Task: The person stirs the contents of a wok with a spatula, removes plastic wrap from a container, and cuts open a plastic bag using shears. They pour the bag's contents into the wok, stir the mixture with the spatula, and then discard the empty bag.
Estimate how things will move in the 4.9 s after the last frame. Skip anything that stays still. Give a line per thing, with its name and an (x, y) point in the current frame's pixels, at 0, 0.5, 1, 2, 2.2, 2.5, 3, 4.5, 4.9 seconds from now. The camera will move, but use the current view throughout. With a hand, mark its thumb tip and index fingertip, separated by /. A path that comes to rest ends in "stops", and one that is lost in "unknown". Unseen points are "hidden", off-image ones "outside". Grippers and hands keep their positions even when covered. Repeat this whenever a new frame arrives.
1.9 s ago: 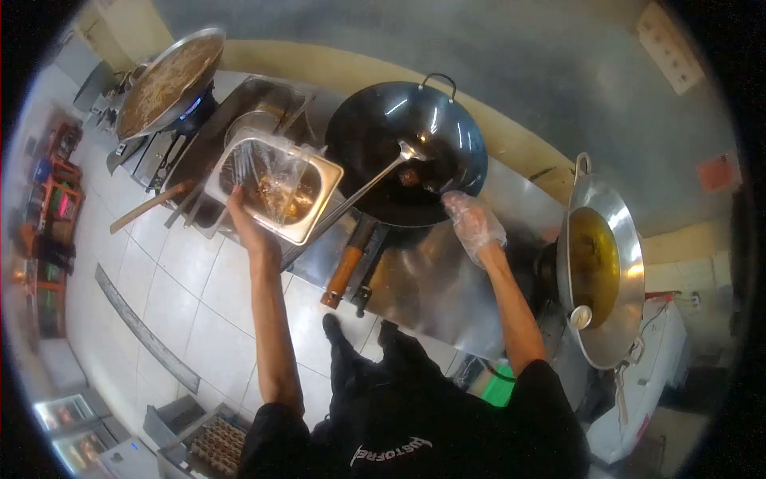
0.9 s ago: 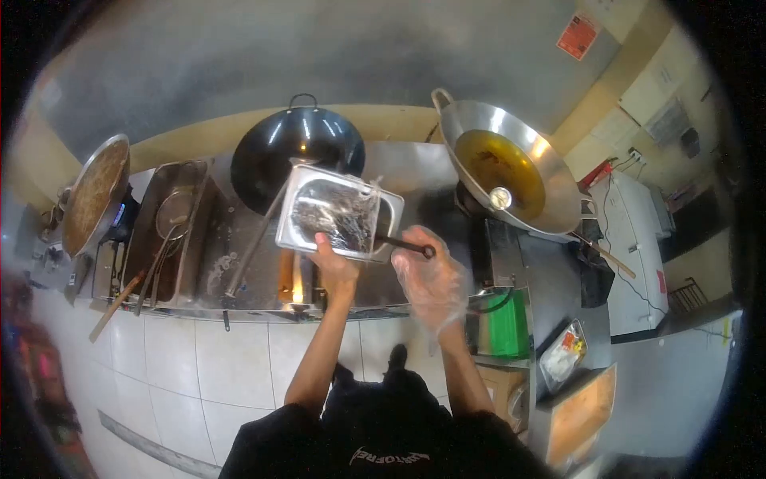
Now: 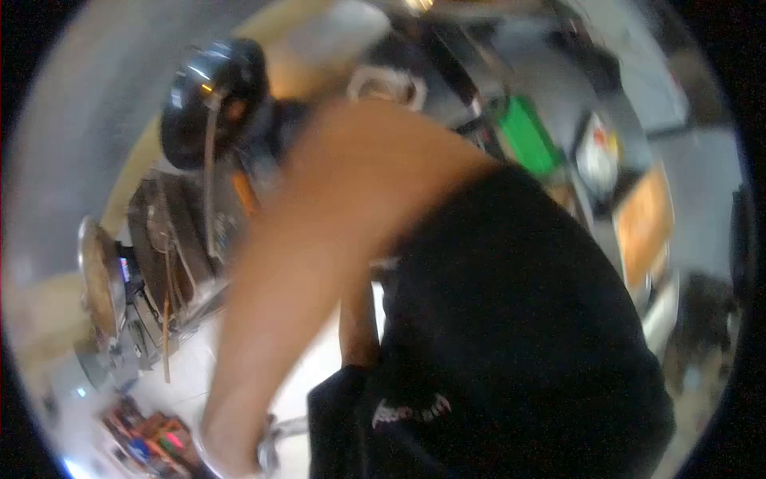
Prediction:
long steel spatula: (211, 168) (211, 168) (235, 113) (220, 136) (218, 149) (212, 147) (216, 146) (187, 115) (221, 129)
left hand: (357, 162)/(365, 164) (281, 298)/(292, 287) (204, 275)/(215, 260) (239, 259)/(253, 259) (234, 283)/(243, 286) (232, 314)/(241, 316) (247, 314)/(252, 311) (249, 280)/(256, 280) (258, 322)/(267, 326)
right hand: (233, 430)/(226, 419) (198, 387)/(198, 380) (240, 143)/(241, 127) (213, 159)/(219, 141) (199, 173)/(202, 152) (199, 186)/(212, 175) (193, 174)/(204, 156) (156, 116)/(162, 107) (207, 153)/(209, 146)

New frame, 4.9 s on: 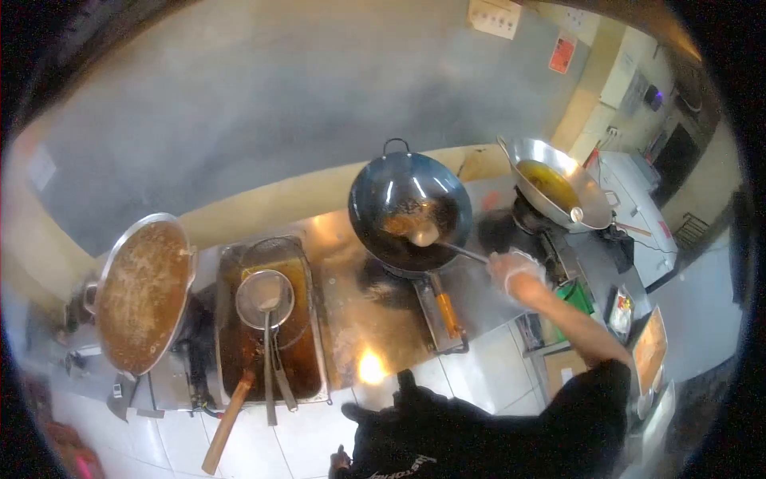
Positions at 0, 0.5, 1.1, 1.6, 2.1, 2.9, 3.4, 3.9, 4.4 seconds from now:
long steel spatula: (467, 253) (462, 281) (482, 257) (474, 178) (477, 159) (469, 235) (439, 225) (455, 249) (467, 245)
left hand: (344, 438)/(348, 445) (310, 419)/(313, 432) (357, 417)/(363, 427) (375, 413)/(380, 420) (385, 425)/(395, 430) (349, 422)/(358, 429) (318, 436)/(325, 444) (316, 434)/(324, 442) (370, 411)/(372, 412)
right hand: (491, 268)/(490, 264) (485, 293)/(484, 282) (511, 264)/(514, 268) (501, 160)/(504, 160) (492, 131)/(494, 128) (501, 212)/(507, 211) (465, 211)/(471, 210) (480, 265)/(477, 260) (491, 265)/(494, 266)

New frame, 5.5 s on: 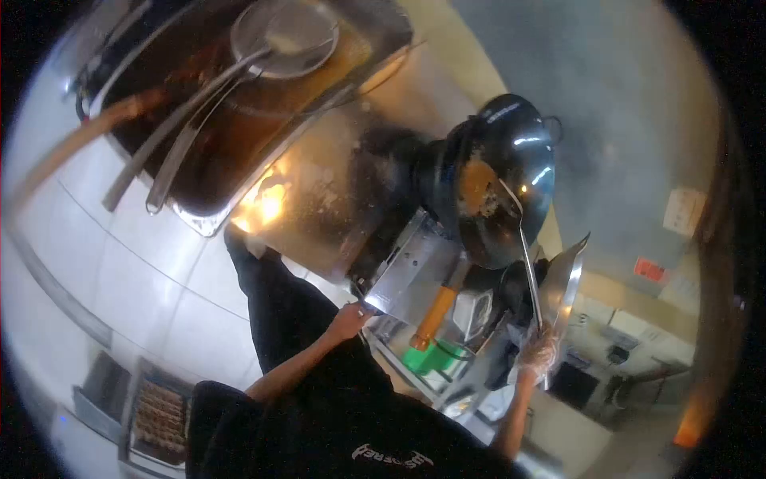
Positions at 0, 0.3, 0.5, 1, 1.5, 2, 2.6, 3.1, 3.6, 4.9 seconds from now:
long steel spatula: (527, 257) (503, 254) (498, 258) (496, 263) (498, 265) (497, 262) (495, 259) (498, 262) (495, 260) (507, 289)
left hand: (374, 309)/(368, 304) (367, 305)/(357, 300) (366, 304)/(361, 301) (364, 301)/(365, 307) (363, 297)/(362, 305) (367, 306)/(364, 305) (367, 308)/(361, 301) (367, 308)/(359, 302) (367, 307)/(360, 298) (192, 281)/(200, 297)
right hand: (536, 325)/(544, 318) (517, 321)/(523, 317) (511, 323)/(520, 317) (505, 326)/(514, 321) (503, 328)/(510, 323) (502, 330)/(508, 325) (498, 323)/(507, 319) (500, 329)/(507, 324) (500, 326)/(508, 325) (493, 341)/(496, 336)

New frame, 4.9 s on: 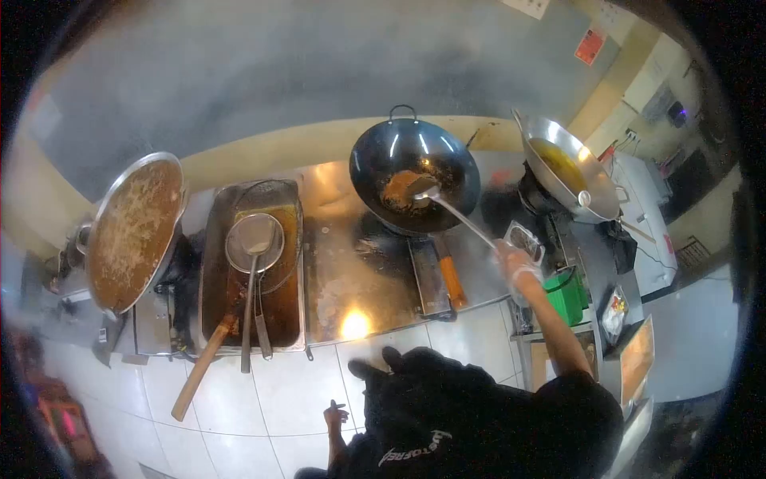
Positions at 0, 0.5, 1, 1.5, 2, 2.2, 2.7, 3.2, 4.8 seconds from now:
long steel spatula: (464, 220) (513, 216) (501, 220) (470, 233) (438, 233) (424, 225) (374, 253) (357, 255) (420, 226)
left hand: (330, 395)/(344, 402) (352, 384)/(360, 387) (361, 415)/(368, 414) (323, 445)/(331, 443) (240, 432)/(247, 428) (199, 405)/(206, 401) (226, 448)/(231, 447) (150, 386)/(160, 390) (284, 409)/(288, 411)
right hand: (502, 251)/(506, 247) (538, 224)/(534, 210) (525, 218)/(527, 224) (504, 233)/(503, 230) (466, 233)/(473, 231) (450, 233)/(461, 227) (420, 263)/(426, 238) (406, 419)/(409, 408) (418, 264)/(423, 263)

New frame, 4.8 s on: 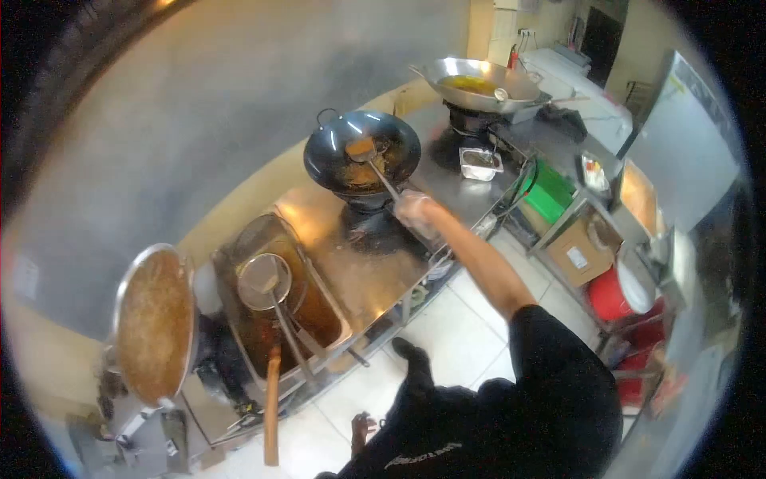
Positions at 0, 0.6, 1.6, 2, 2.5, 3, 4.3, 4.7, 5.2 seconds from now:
long steel spatula: (385, 181) (409, 110) (397, 112) (406, 100) (383, 89) (355, 72) (389, 130) (395, 154) (424, 191)
left hand: (367, 410)/(372, 412) (383, 336)/(387, 338) (444, 216)/(447, 226) (419, 280)/(420, 284) (447, 194)/(449, 200) (435, 204)/(439, 212) (419, 267)/(427, 270) (414, 275)/(425, 278) (536, 263)/(538, 262)
right hand: (399, 205)/(403, 205) (433, 85)/(439, 83) (421, 90)/(428, 90) (421, 82)/(431, 79) (401, 60)/(406, 58) (359, 50)/(360, 46) (404, 102)/(416, 98) (426, 155)/(430, 158) (551, 206)/(571, 209)

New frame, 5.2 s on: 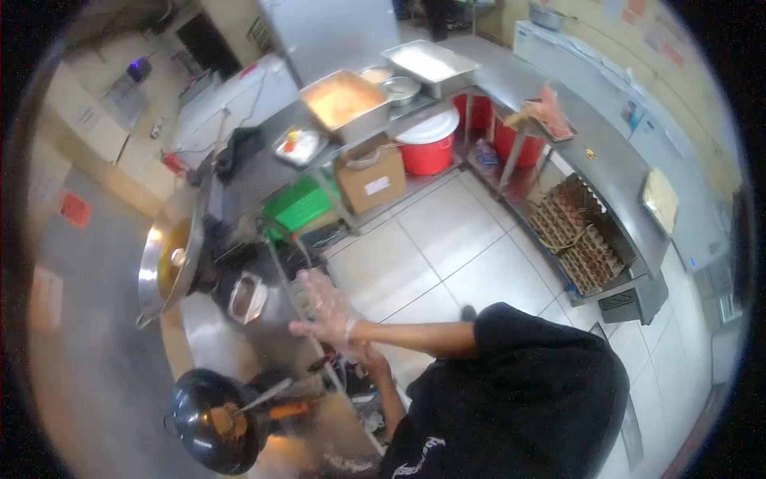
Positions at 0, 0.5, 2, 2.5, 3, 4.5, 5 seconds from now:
yellow-handled shears: (590, 153) (590, 153) (590, 153) (590, 153) (586, 155) (605, 127) (601, 129)
small plastic bag of orange sauce: hidden hidden hidden hidden (571, 100) (597, 95) (595, 101)
left hand: (362, 334)/(362, 325) (382, 176)/(381, 180) (326, 105)/(323, 113) (369, 63)/(365, 72) (567, 93)/(566, 95) (601, 99)/(598, 97) (599, 106)/(596, 103)
right hand: (302, 308)/(312, 269) (565, 265)/(563, 266) (514, 152)/(516, 163) (577, 133)/(580, 137) (592, 143)/(596, 145) (608, 111)/(614, 120) (605, 114)/(611, 124)

